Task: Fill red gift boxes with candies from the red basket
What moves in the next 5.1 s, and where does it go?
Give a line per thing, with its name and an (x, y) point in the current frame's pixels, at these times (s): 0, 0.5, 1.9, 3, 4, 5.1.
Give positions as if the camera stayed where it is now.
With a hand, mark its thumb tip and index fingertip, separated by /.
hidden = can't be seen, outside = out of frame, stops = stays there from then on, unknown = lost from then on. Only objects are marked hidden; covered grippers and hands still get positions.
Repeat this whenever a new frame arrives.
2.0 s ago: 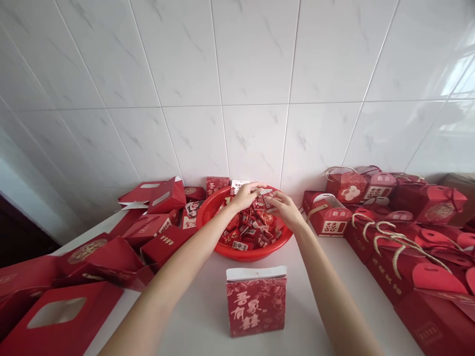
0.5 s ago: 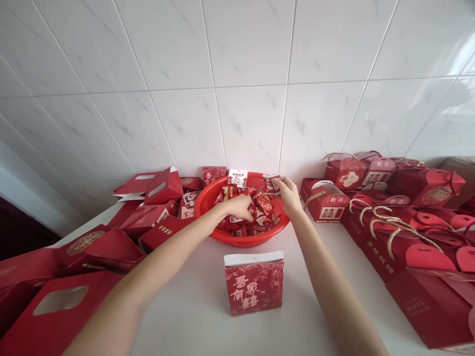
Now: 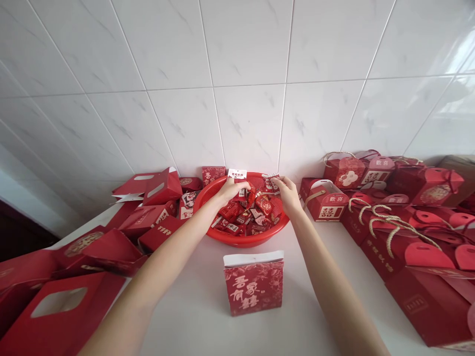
left hand: (250, 187)/(248, 188) (246, 183)/(249, 194) (250, 237)/(259, 228) (261, 227)/(256, 217) (249, 228)/(249, 226) (246, 226)/(249, 227)

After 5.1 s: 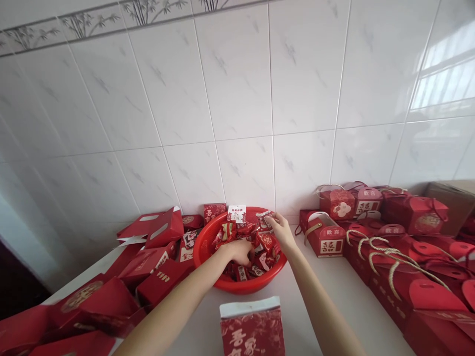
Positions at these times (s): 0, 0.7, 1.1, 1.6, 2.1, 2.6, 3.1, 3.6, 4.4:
left hand: (247, 267)/(251, 268) (247, 269)/(254, 270) (249, 270)/(255, 271) (258, 247)/(263, 243) (252, 230)/(256, 225) (246, 253)/(252, 253) (247, 279)/(243, 271) (240, 286)/(242, 278) (259, 229)/(251, 233)

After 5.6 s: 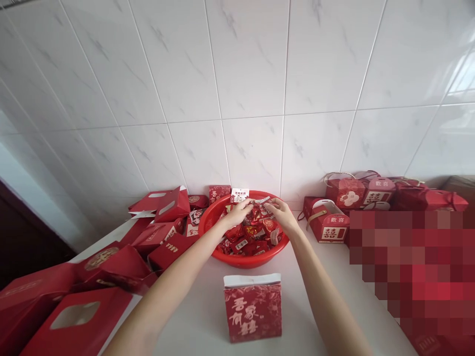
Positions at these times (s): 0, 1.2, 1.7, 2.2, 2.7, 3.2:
bunch of red and white wrapped candies: (263, 206) (275, 201) (270, 203) (270, 202) (278, 201) (276, 210)
left hand: (254, 205)/(259, 205) (260, 210)/(259, 210) (260, 215)/(260, 212) (259, 207)/(251, 214) (258, 210)/(250, 215) (261, 200)/(264, 207)
right hand: (263, 203)/(267, 206) (273, 197)/(277, 201) (269, 200)/(274, 202) (268, 200)/(271, 202) (275, 198)/(280, 201) (275, 205)/(278, 210)

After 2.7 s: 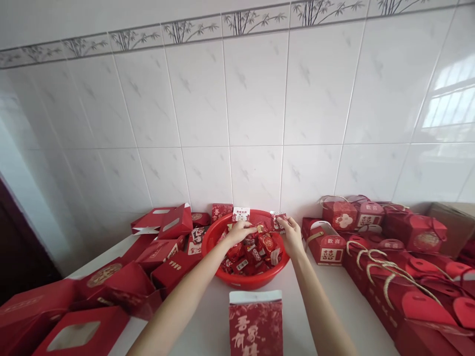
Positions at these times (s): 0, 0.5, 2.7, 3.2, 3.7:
bunch of red and white wrapped candies: (279, 222) (277, 231) (265, 234) stops
left hand: (260, 231)/(253, 235) (264, 220)/(266, 228) (267, 225)/(269, 231) (267, 223)/(268, 230) (259, 216)/(260, 223)

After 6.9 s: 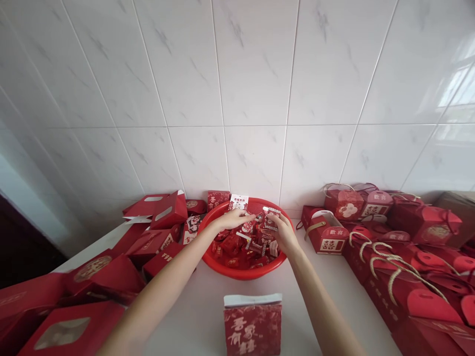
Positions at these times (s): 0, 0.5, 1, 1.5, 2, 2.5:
small orange-red wrapped candy: hidden hidden hidden (244, 218) (252, 219) (254, 218)
left hand: (258, 219)/(246, 225) (225, 253)/(224, 243) (237, 239)/(225, 235) (252, 223)/(247, 223) (252, 225)/(254, 220) (255, 223)/(252, 214)

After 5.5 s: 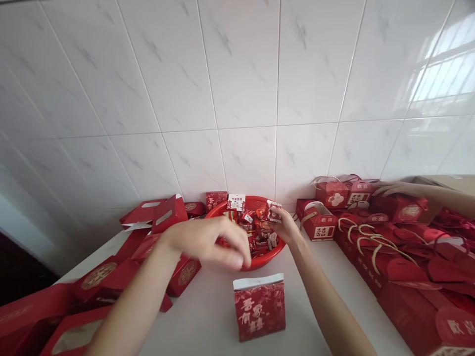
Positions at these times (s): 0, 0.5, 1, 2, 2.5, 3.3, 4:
left hand: (233, 221)/(234, 218) (234, 247)/(233, 240) (247, 250)/(245, 249) (252, 248)/(254, 242) (241, 239)/(243, 241) (249, 243)/(253, 243) (234, 218)/(245, 214)

